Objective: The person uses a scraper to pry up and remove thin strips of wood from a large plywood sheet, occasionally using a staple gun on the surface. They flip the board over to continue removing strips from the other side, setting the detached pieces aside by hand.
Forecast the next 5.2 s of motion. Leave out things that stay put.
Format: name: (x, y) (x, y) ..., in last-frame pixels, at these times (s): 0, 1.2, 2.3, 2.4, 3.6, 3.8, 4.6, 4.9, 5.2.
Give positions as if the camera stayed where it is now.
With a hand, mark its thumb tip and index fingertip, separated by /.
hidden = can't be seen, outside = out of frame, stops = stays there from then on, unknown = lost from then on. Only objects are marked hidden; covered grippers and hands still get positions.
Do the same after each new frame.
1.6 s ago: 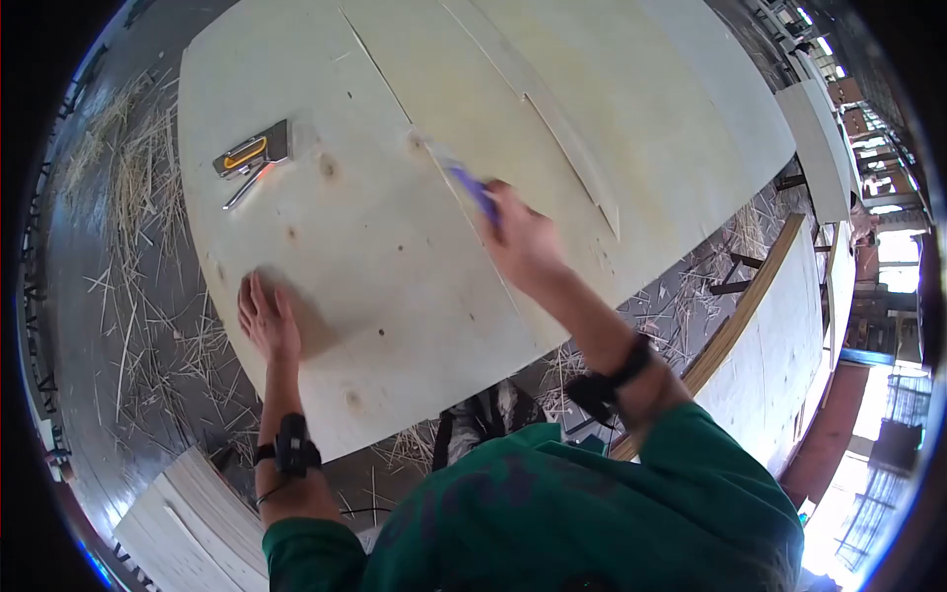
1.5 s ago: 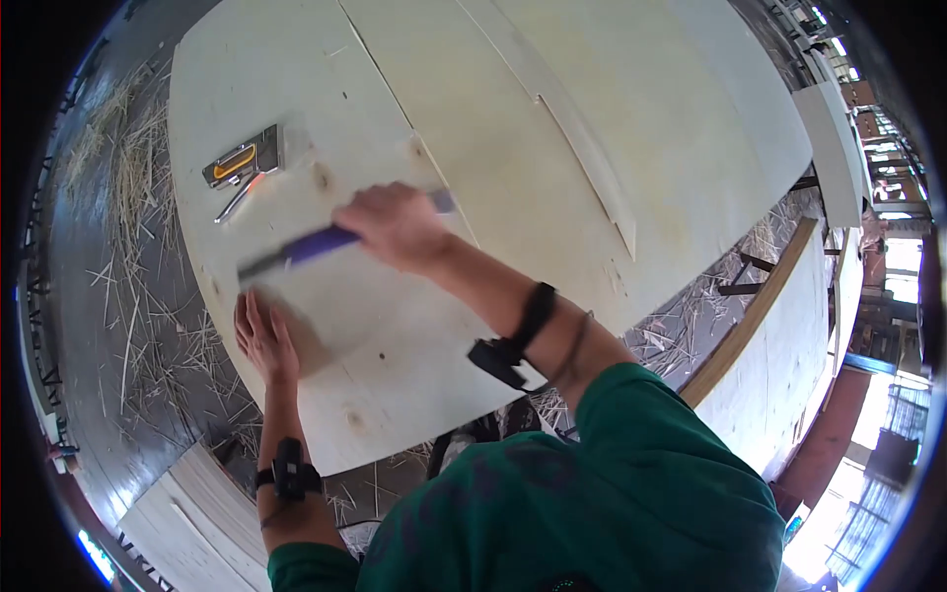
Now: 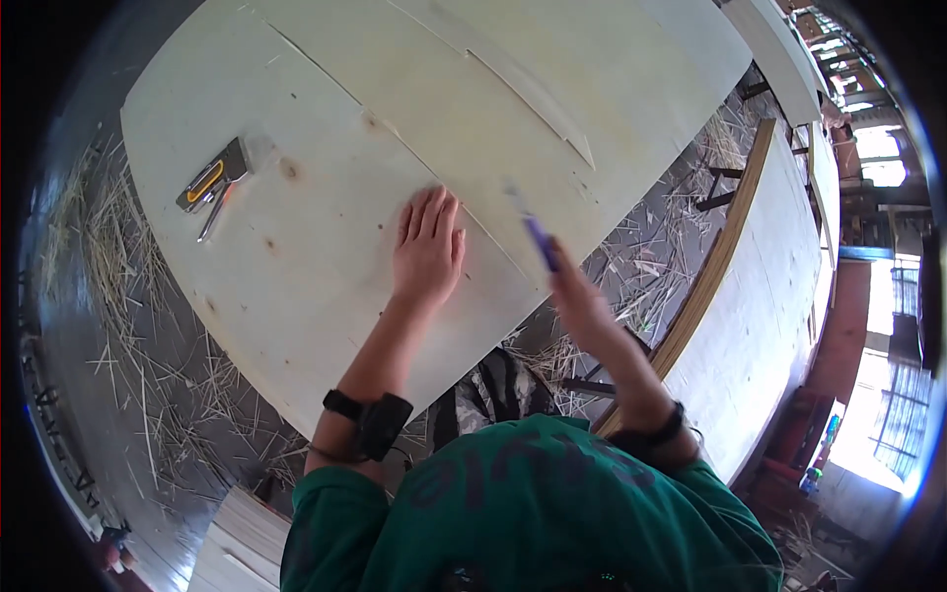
purple-handled scraper: (549, 253) (552, 285) (521, 140) (547, 151) (647, 340) (649, 323) (615, 353) (552, 359) (553, 369)
thin wood sliver: hidden hidden (526, 237) (526, 237) (625, 317) (632, 318) (586, 332) (566, 339) (516, 321)
left hand: (455, 235)/(449, 201) (518, 277)/(532, 258) (457, 268)/(448, 233) (470, 259)/(463, 223) (616, 339)/(616, 333) (620, 330)/(630, 307) (535, 327)/(562, 309) (499, 319)/(526, 298) (457, 309)/(489, 289)
right hand: (555, 281)/(557, 249) (560, 303)/(558, 270) (506, 139)/(525, 139) (521, 149)/(541, 148) (643, 348)/(641, 347) (634, 339)/(634, 339) (610, 363)/(620, 348) (542, 370)/(550, 373) (525, 379)/(547, 374)

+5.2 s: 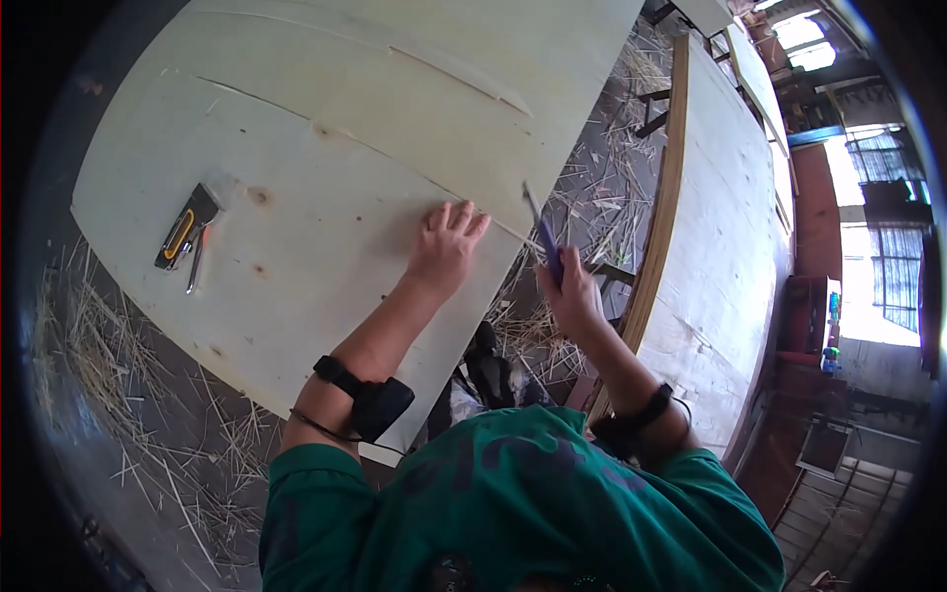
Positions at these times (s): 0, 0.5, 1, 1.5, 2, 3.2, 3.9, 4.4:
purple-handled scraper: (553, 259) (540, 223) (609, 192) (623, 156) (602, 86) (556, 95) (534, 186) (379, 258)
staple gun: (189, 232) (189, 232) (189, 232) (207, 244) (471, 200) (454, 216) (468, 281) (466, 328)
large plywood sheet: (370, 155) (370, 155) (370, 155) (370, 155) (370, 155) (370, 155) (370, 155) (523, 35)
long wide veneer strip: (407, 47) (407, 47) (407, 47) (407, 47) (407, 47) (392, 57) (353, 288) (330, 354)
left hand: (459, 240)/(479, 215) (454, 237)/(472, 212) (275, 191)/(257, 159) (265, 178)/(240, 181) (573, 119)/(563, 111) (493, 164)/(500, 169) (481, 282)/(473, 280) (506, 342)/(483, 299)
right hand: (535, 276)/(551, 266) (525, 226)/(535, 233) (606, 198)/(608, 188) (613, 156)/(613, 153) (602, 91)/(599, 93) (554, 107)/(547, 103) (533, 199)/(531, 195) (396, 267)/(384, 236)

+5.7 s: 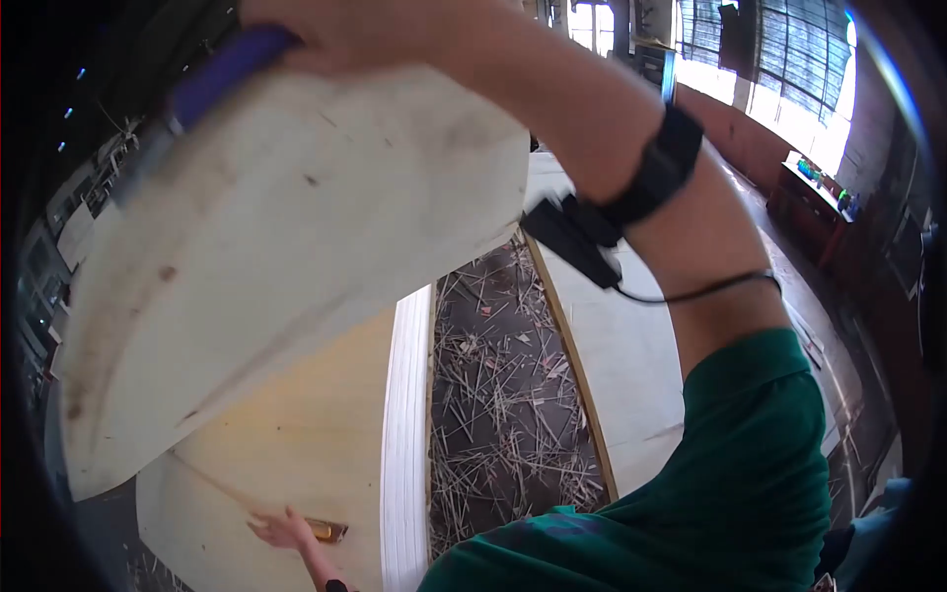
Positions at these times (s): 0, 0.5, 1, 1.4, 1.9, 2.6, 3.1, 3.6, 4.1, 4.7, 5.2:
purple-handled scraper: (244, 56) (556, 71) (653, 113) (684, 131) (744, 487) (679, 560) (666, 554) (688, 536) (682, 534) (761, 411) (768, 365)
large plywood sheet: (289, 237) (387, 158) (528, 131) (573, 164) (729, 266) (680, 333) (681, 338) (693, 343) (689, 342) (652, 380) (652, 380)
left hand: (281, 508)/(250, 512) (453, 240)/(465, 236) (517, 267)/(526, 270) (538, 306)/(543, 311) (567, 320)/(570, 323) (523, 325)/(526, 329) (536, 311)/(537, 314) (559, 314)/(558, 319) (580, 296)/(573, 295) (697, 338)/(704, 327) (693, 336)/(702, 327)

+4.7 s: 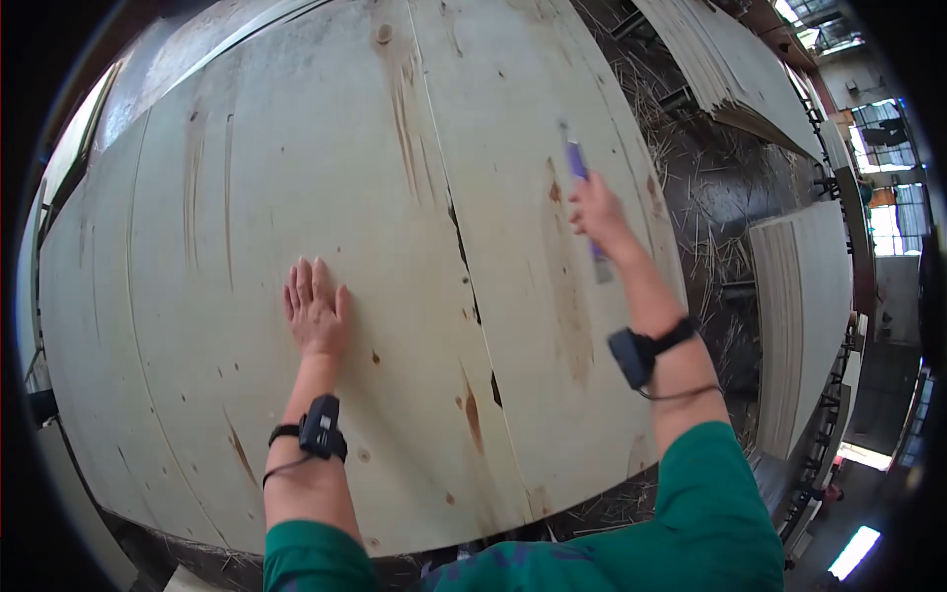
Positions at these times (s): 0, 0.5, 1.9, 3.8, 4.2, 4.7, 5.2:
purple-handled scraper: (584, 189) (434, 89) (470, 237) (514, 507) (456, 492) (518, 450) (511, 564)
narrow wood strip: hidden hidden hidden (532, 466) (523, 446) (513, 445) hidden
left hand: (342, 290)/(316, 261) (338, 303)/(314, 269) (335, 458)/(307, 439) (335, 475)/(312, 454) (331, 476)/(312, 455) (328, 484)/(309, 464) (328, 484)/(308, 466)
right hand: (577, 181)/(575, 182) (428, 84)/(443, 88) (463, 233)/(479, 228) (520, 510)/(519, 506) (458, 488)/(465, 482) (506, 457)/(519, 456) (509, 563)/(509, 561)

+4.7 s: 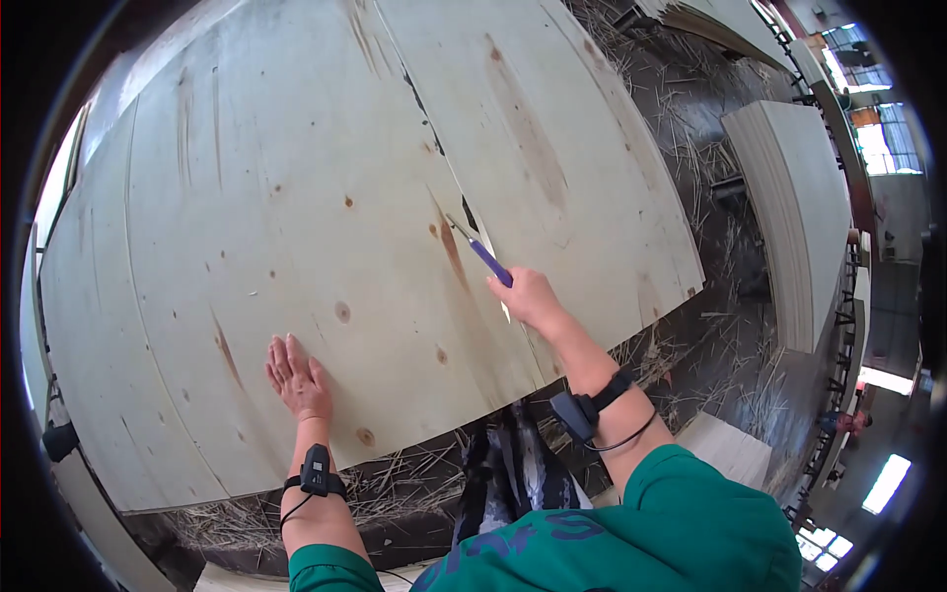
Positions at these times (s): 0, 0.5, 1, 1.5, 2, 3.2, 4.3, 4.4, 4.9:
purple-handled scraper: (502, 275) (510, 397) (448, 374) (558, 281) (686, 268) (321, 56) (338, 104) (333, 115) (340, 112)
short wood scrap: hidden hidden hidden (525, 317) (628, 294) hidden hidden hidden hidden
right hand: (489, 281)/(506, 287) (505, 392)/(507, 394) (460, 363)/(461, 361) (536, 286)/(547, 287) (642, 272)/(640, 270) (324, 60)/(332, 56) (330, 106)/(344, 102) stops

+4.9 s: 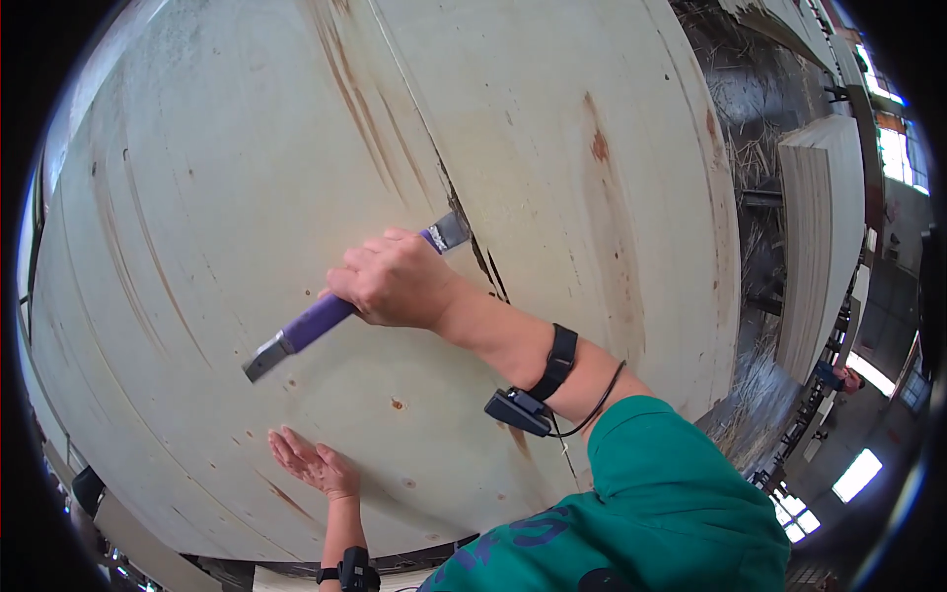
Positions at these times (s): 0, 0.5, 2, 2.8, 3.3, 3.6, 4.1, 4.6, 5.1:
purple-handled scraper: (352, 296) (414, 308) (463, 200) (280, 80) (327, 222) (388, 383) (350, 66) (687, 322) (680, 487)
long thin wood sliver: hidden hidden (410, 77) (410, 77) (410, 77) (410, 77) (389, 93) (656, 285) hidden
left hand: (319, 446)/(282, 429) (318, 436)/(280, 421) (256, 365)/(217, 349) unknown
right hand: (333, 285)/(360, 285) (392, 311)/(420, 299) (457, 202)/(469, 189) (264, 77)/(282, 71) (298, 219)/(332, 209) (367, 358)/(394, 352) (338, 86)/(367, 98) (663, 327)/(667, 321) (675, 486)/(675, 484)

